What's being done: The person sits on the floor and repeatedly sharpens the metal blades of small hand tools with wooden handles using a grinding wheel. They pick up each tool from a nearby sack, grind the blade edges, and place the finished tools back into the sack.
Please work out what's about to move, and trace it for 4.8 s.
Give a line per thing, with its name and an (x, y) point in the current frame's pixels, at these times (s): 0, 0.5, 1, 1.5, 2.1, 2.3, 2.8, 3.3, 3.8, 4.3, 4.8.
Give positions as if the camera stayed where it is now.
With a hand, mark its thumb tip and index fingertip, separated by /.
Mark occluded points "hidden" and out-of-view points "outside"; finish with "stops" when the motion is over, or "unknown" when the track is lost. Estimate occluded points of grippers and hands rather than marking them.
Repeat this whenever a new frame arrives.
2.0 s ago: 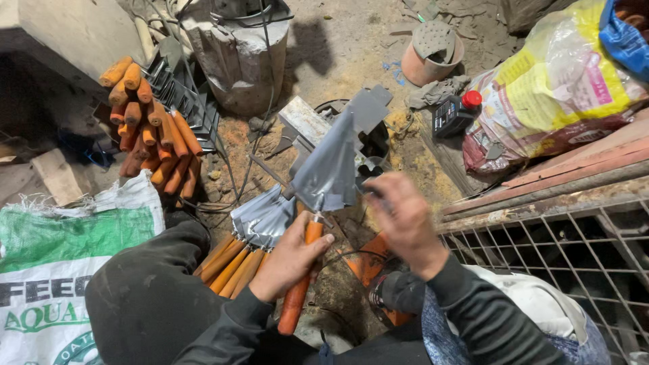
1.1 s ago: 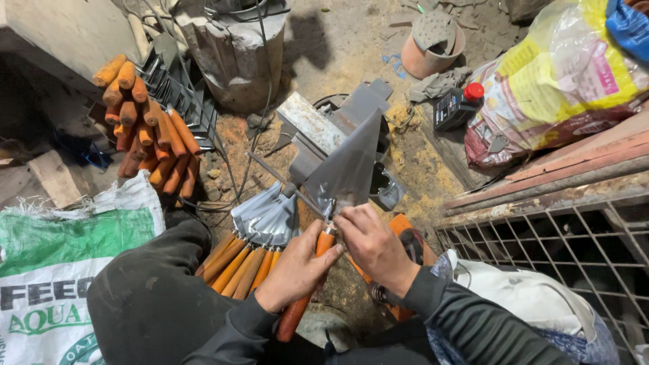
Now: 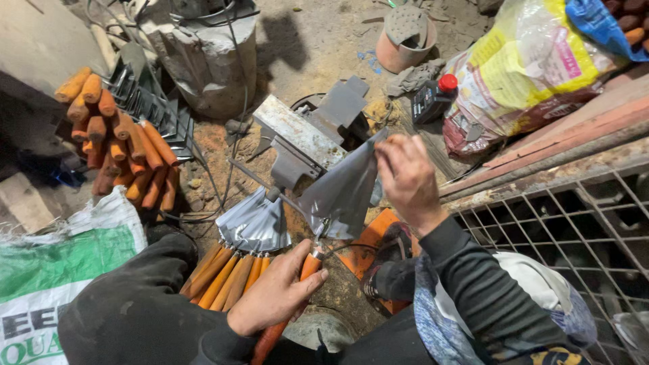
pointed trowel with red-orange handle: (321, 235) (327, 234) (319, 233) (332, 242) (331, 242) (329, 234) (329, 238) (325, 236) (318, 234) (319, 229) (309, 217)
small dark green pad: (379, 145) hidden hidden hidden (410, 141) (409, 140) (404, 139) hidden hidden hidden (313, 222)
left hand: (327, 268)/(315, 240) (326, 276)/(315, 247) (324, 273)/(312, 257) (332, 283)/(320, 267) (332, 279)/(320, 265) (332, 277)/(320, 261) (332, 278)/(322, 255) (324, 270)/(311, 258) (315, 266)/(304, 258) (324, 263)/(308, 259) (308, 240)/(316, 250)
right hand: (381, 159)/(383, 150) (371, 173)/(370, 160) (342, 211)/(336, 202) (326, 224)/(316, 208) (411, 143)/(415, 142) (365, 175)/(366, 168) (408, 139)/(410, 139) (319, 229)/(317, 219) (317, 240)/(309, 228) (327, 238)/(313, 222) (323, 237)/(319, 221)

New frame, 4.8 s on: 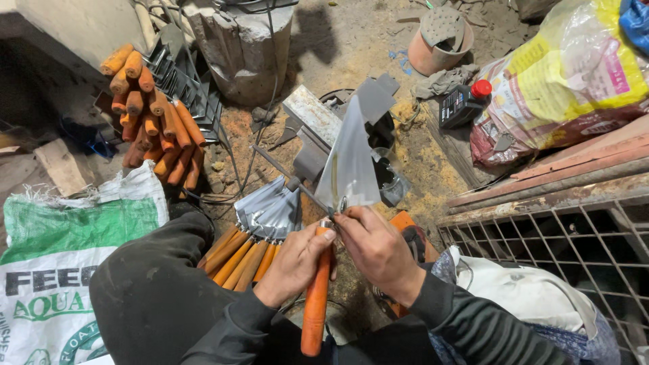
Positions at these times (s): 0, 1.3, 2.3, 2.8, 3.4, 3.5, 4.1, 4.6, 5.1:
pointed trowel with red-orange handle: (333, 211) (166, 240) outside outside hidden hidden hidden hidden hidden
pointed trowel with light brown wooden handle: hidden hidden hidden hidden (247, 220) (231, 198) (294, 153) (307, 174) (344, 195)
small dark green pad: (336, 216) hidden hidden (415, 133) (414, 151) (411, 151) (397, 166) (400, 160) (368, 171)
left hand: (329, 233)/(334, 244) (212, 264)/(202, 270) (118, 354)/outside (259, 183)/(260, 182) (254, 225)/(251, 229) (243, 204)/(234, 205) (296, 172)/(283, 172) (302, 186)/(309, 196) (339, 206)/(342, 227)
right hand: (344, 232)/(342, 215) (327, 209)/(321, 201) (311, 165)/(312, 154) (420, 127)/(421, 119) (422, 149)/(417, 138) (419, 152)/(415, 139) (399, 172)/(400, 164) (399, 168)/(401, 164) (381, 175)/(380, 161)

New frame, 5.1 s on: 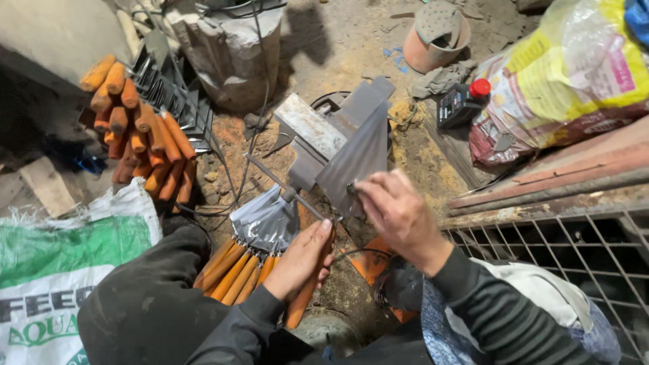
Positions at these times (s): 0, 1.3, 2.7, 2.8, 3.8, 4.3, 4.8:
pointed trowel with light brown wooden handle: (334, 211) (325, 212) (336, 230) (336, 231) (349, 244) (352, 241) (334, 225)
small dark green pad: (354, 189) hidden (363, 223) hidden hidden hidden (362, 227)
left hand: (328, 223)/(333, 243) (320, 224)/(327, 237) (325, 239)/(327, 257) (325, 241)/(328, 258) (335, 250)/(333, 268) (340, 246)/(334, 265) (324, 234)/(332, 246)
right hand: (368, 192)/(366, 178) (361, 216)/(359, 204) (367, 231)/(369, 217) (378, 218)/(379, 205) (418, 166)/(423, 156) (369, 200)/(370, 187) (370, 245)/(365, 229)

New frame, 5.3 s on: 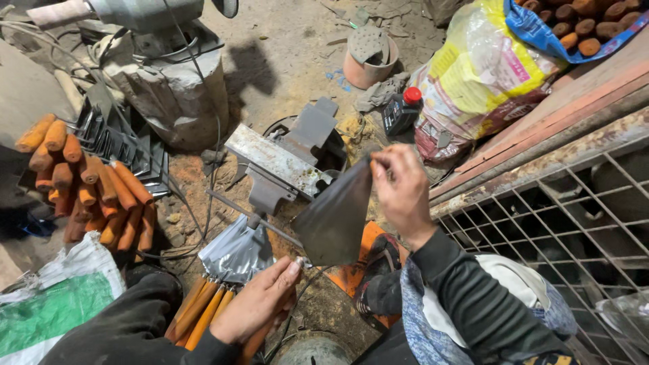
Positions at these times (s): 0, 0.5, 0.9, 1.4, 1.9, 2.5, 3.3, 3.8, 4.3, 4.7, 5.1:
pointed trowel with light brown wooden handle: (308, 260) (300, 244) (297, 237) (269, 224) (272, 231) (292, 241) (289, 239) (288, 244) (297, 252) (305, 257) (304, 259)
small dark green pad: (371, 160) (306, 238) (299, 242) hidden hidden (314, 196) (300, 221) (302, 242) (335, 206) (363, 177) (390, 148)
left hand: (295, 265)/(299, 281) (292, 258)/(298, 271) (301, 261)/(292, 261) (273, 247)/(272, 247) (290, 265)/(284, 257) (305, 278)/(298, 257) (301, 281)/(289, 261) (296, 287)/(286, 268) (301, 300)/(292, 284) (305, 306)/(295, 291) (303, 309)/(295, 294)
right hand: (376, 166)/(376, 159) (316, 247)/(311, 235) (308, 248)/(303, 231) (323, 229)/(316, 218) (346, 194)/(347, 189) (317, 215)/(307, 202) (311, 237)/(300, 225) (316, 245)/(307, 231) (318, 233)/(307, 222) (310, 240)/(303, 229) (392, 150)/(393, 143)

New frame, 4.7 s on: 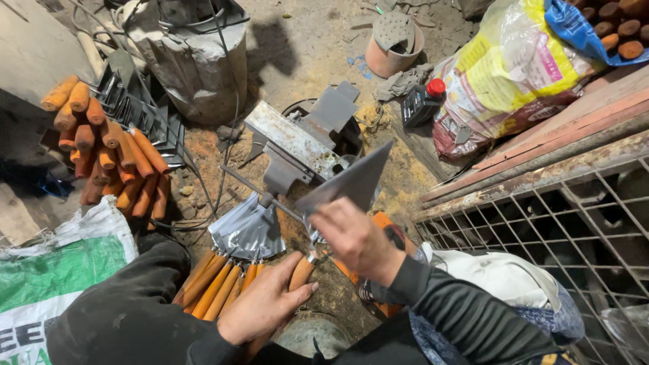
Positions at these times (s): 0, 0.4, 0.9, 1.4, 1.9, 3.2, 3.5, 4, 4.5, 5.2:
pointed trowel with light brown wooden handle: (316, 239) (316, 240) (317, 242) (321, 249) (324, 248) (315, 236) (313, 240) (315, 238) (332, 305) (302, 269)
small dark green pad: (383, 163) (414, 135) (313, 227) (301, 216) hidden (309, 225) (311, 230) (330, 245) (358, 267) (309, 271)
left hand: (315, 287)/(304, 272) (312, 290)/(304, 275) (311, 291)/(304, 260) (316, 294)/(307, 277) (320, 292)/(307, 280) (311, 273)/(298, 259) (309, 273)/(297, 258) (312, 270)/(299, 257) (332, 312)/(336, 314) (288, 283)/(311, 291)
right hand: (324, 222)/(318, 210) (416, 137)/(417, 130) (332, 243)/(318, 231) (319, 231)/(309, 215) (409, 147)/(414, 144) (314, 231)/(308, 220) (327, 240)/(310, 229) (329, 240)/(312, 230) (359, 278)/(351, 262) (319, 282)/(309, 269)

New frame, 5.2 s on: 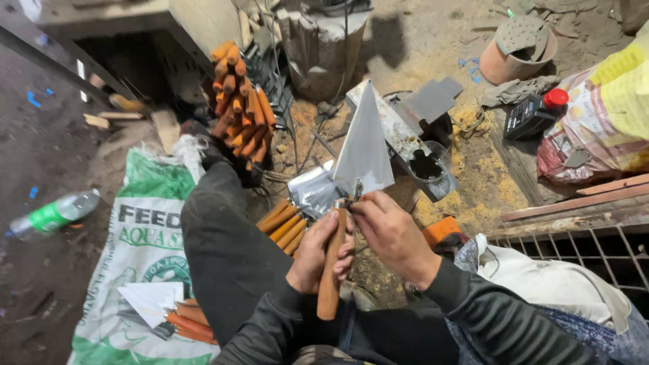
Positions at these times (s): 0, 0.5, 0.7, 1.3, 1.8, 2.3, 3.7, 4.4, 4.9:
pointed trowel with light brown wooden handle: (347, 198) (334, 181) (345, 180) (121, 263) (138, 301) (144, 292) (166, 280) (166, 280) hidden
pointed trowel with bright orange handle: hidden hidden hidden hidden hidden hidden (308, 199) (299, 122) (335, 156)
small dark green pad: (352, 205) (350, 170) (351, 174) (352, 162) (388, 156) (383, 158) (454, 132) (424, 142) (427, 129)
left hand: (332, 213)/(348, 229) (337, 207)/(338, 212) (353, 208)/(343, 202) (131, 257)/(139, 266) (143, 291)/(148, 303) (157, 274)/(141, 293) (316, 209)/(311, 206) (306, 135)/(295, 130) (333, 167)/(334, 171)
right hand: (357, 218)/(352, 203) (354, 192)/(351, 176) (355, 191)/(348, 173) (360, 171)/(358, 162) (395, 168)/(395, 162) (388, 165)/(389, 161) (453, 137)/(458, 129) (425, 152)/(430, 148) (428, 133)/(432, 126)

